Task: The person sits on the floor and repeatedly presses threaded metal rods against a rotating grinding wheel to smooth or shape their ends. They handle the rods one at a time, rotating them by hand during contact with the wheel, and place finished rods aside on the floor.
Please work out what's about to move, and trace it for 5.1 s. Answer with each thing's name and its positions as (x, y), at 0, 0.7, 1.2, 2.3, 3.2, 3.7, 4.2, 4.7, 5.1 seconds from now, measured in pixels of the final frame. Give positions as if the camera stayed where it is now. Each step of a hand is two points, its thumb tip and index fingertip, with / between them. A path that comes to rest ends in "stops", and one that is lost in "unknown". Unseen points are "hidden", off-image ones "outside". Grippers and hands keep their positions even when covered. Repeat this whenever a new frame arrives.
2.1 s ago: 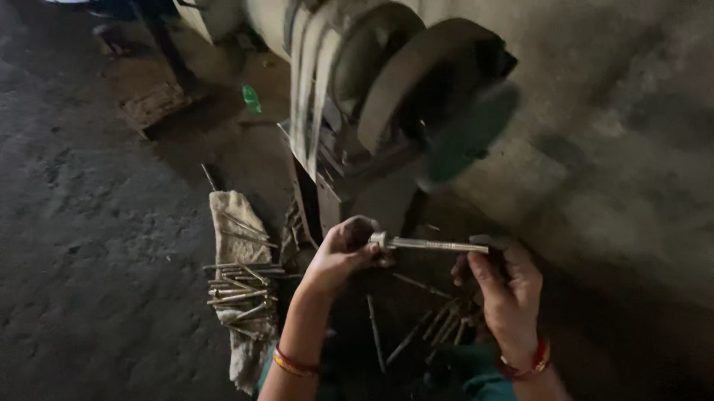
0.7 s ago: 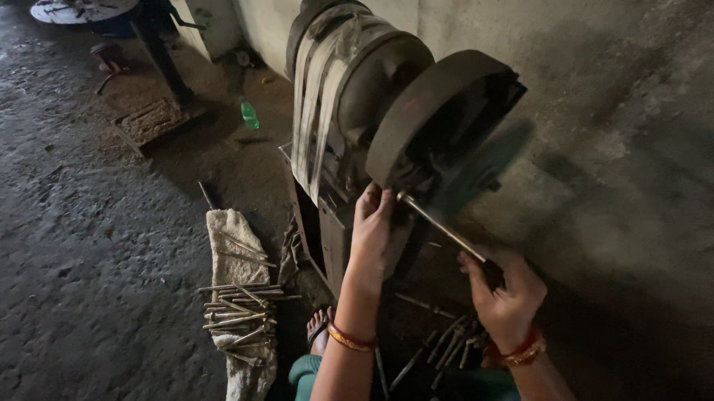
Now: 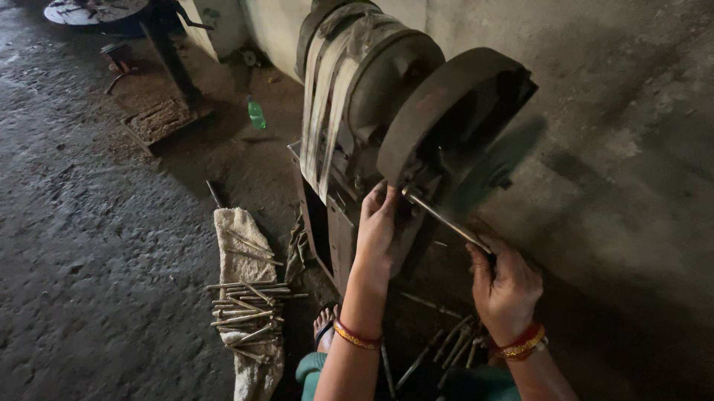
short threaded metal bolt with collar: (446, 222) (444, 219) (449, 223) (446, 222) (441, 218) (414, 339) (286, 360) (246, 333) hidden
left hand: (390, 186)/(401, 180) (394, 183)/(404, 176) (395, 185)/(404, 179) (392, 183)/(408, 188) (392, 180)/(409, 181) (353, 351)/(363, 327) (291, 374)/(280, 368) (260, 344)/(237, 326) (280, 370)/(276, 356)
right hand: (474, 246)/(485, 238) (478, 244)/(483, 240) (474, 250)/(480, 241) (472, 248)/(480, 239) (474, 245)/(482, 267) (489, 314)/(459, 325) (475, 364)/(486, 362) outside/(446, 392) outside/(409, 395)

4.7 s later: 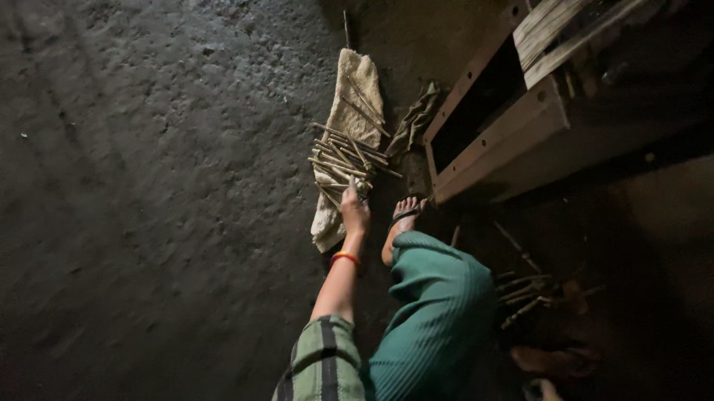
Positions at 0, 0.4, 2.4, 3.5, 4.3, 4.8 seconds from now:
long threaded metal rod: hidden hidden hidden (549, 295) (533, 361) outside
left hand: (364, 198)/(352, 171) (378, 230)/(379, 216) (344, 179)/(334, 183) (347, 182)/(337, 185) (511, 304)/(516, 276) (504, 338)/(507, 301)
right hand: (509, 336)/(518, 332) (475, 320)/(477, 313) (530, 300)/(524, 306) (530, 291)/(529, 295) outside outside

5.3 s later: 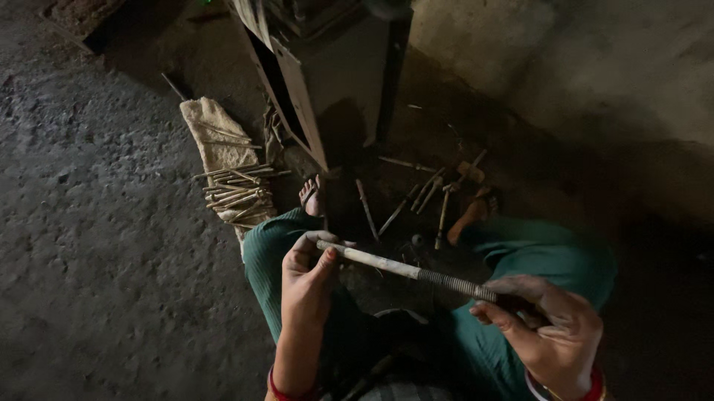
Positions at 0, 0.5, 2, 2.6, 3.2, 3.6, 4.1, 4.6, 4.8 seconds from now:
long threaded metal rod: (417, 273) (435, 262) (458, 263) (447, 235) (388, 86) (399, 48) (409, 53) (389, 43) (380, 39)
left hand: (332, 248)/(333, 241) (331, 240)/(337, 222) (346, 248)/(354, 254) (338, 217)/(344, 231) (294, 75)/(294, 59) (313, 17)/(316, 15) (328, 15)/(331, 13) (309, 8)/(312, 6) (297, 0)/outside
right hand: (483, 302)/(491, 285) (511, 286)/(521, 273) (563, 279)/(567, 259) (542, 244)/(527, 232) (457, 93)/(442, 98) (447, 73)/(453, 52) (452, 81)/(461, 64) (425, 58)/(435, 44) (413, 52)/(423, 37)

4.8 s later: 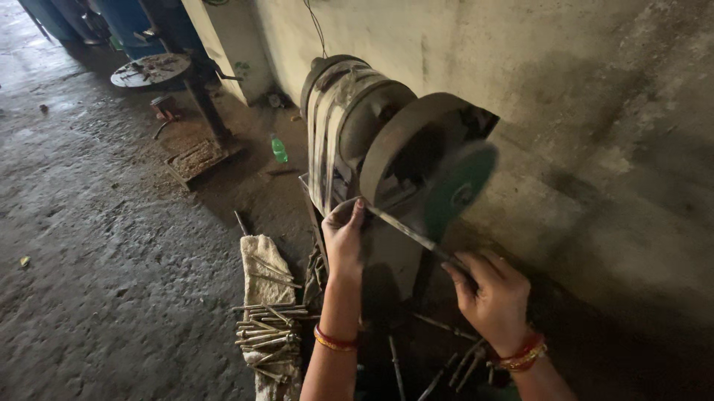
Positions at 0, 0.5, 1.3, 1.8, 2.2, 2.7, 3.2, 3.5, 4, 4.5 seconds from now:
long threaded metal rod: (424, 242) (428, 244) (423, 244) (441, 257) (435, 252) (414, 241) (444, 261) (452, 264) (422, 244) (442, 259)
left hand: (361, 201)/(363, 198) (369, 203)/(370, 200) (360, 201)/(364, 196) (378, 214)/(382, 209) (373, 212)/(376, 206) (351, 206)/(356, 200) (381, 215)/(386, 214) (388, 219)/(393, 217) (358, 206)/(363, 201) (377, 214)/(381, 211)
right hand: (451, 265)/(460, 254) (459, 274)/(471, 262) (446, 264)/(458, 255) (476, 285)/(485, 274) (467, 276)/(475, 266) (435, 257)/(446, 255) (478, 282)/(486, 289) (486, 286)/(490, 292) (449, 254)/(455, 261) (474, 275)/(473, 279)

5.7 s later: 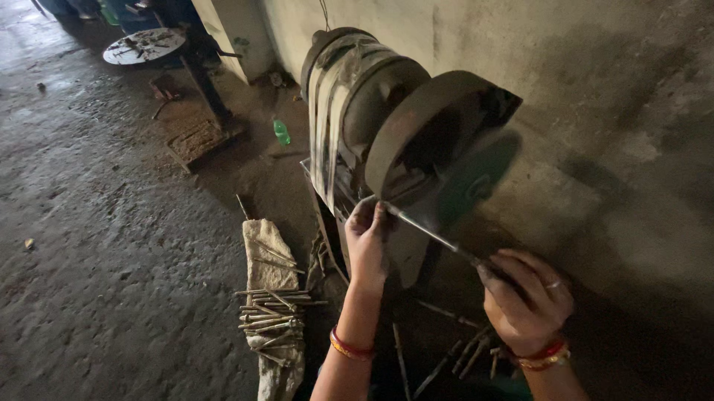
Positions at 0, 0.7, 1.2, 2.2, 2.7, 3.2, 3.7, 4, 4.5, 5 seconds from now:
long threaded metal rod: (452, 246) (456, 251) (435, 237) (434, 239) (440, 243) (445, 246) (461, 259) (467, 264) (454, 255) (437, 238)
left hand: (381, 203)/(386, 197) (382, 206)/(385, 201) (365, 201)/(371, 194) (367, 196)/(371, 189) (373, 198)/(374, 187) (379, 197)/(384, 187) (395, 203)/(400, 207) (403, 205)/(407, 202) (386, 201)/(392, 198) (370, 195)/(373, 186)
right hand: (485, 265)/(487, 268) (490, 268)/(489, 272) (466, 249)/(468, 256) (465, 252)/(466, 258) (468, 258)/(467, 264) (474, 263)/(473, 267) (498, 283)/(489, 282) (507, 297)/(499, 293) (492, 278)/(486, 279) (466, 251)/(465, 255)

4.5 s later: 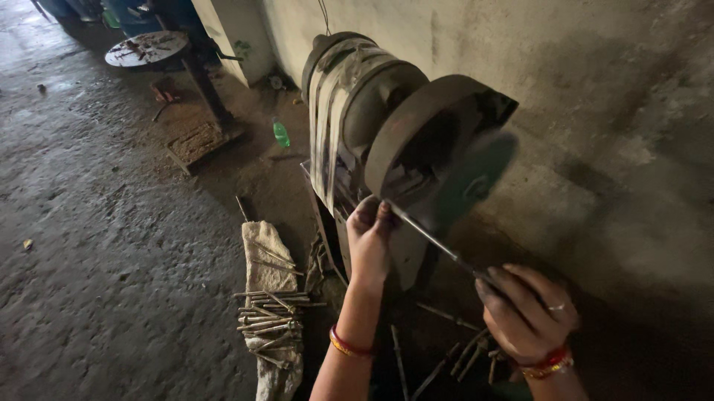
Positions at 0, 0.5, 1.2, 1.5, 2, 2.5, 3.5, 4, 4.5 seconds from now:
long threaded metal rod: (453, 256) (436, 239) stops
left hand: (386, 203)/(391, 199) (370, 196)/(372, 188) (370, 189)/(372, 176) (371, 188)/(375, 177) (370, 187)/(374, 175) (371, 185)/(370, 168) (370, 184)/(371, 172) (370, 183)/(372, 168) (377, 185)/(376, 170)
right hand: (490, 280)/(484, 280) (464, 252)/(464, 256) (461, 264)/(465, 267) (459, 266)/(466, 269) (453, 261)/(469, 270) (444, 255)/(463, 264) (446, 258)/(460, 251) (445, 263)/(461, 253) (452, 266)/(466, 257)

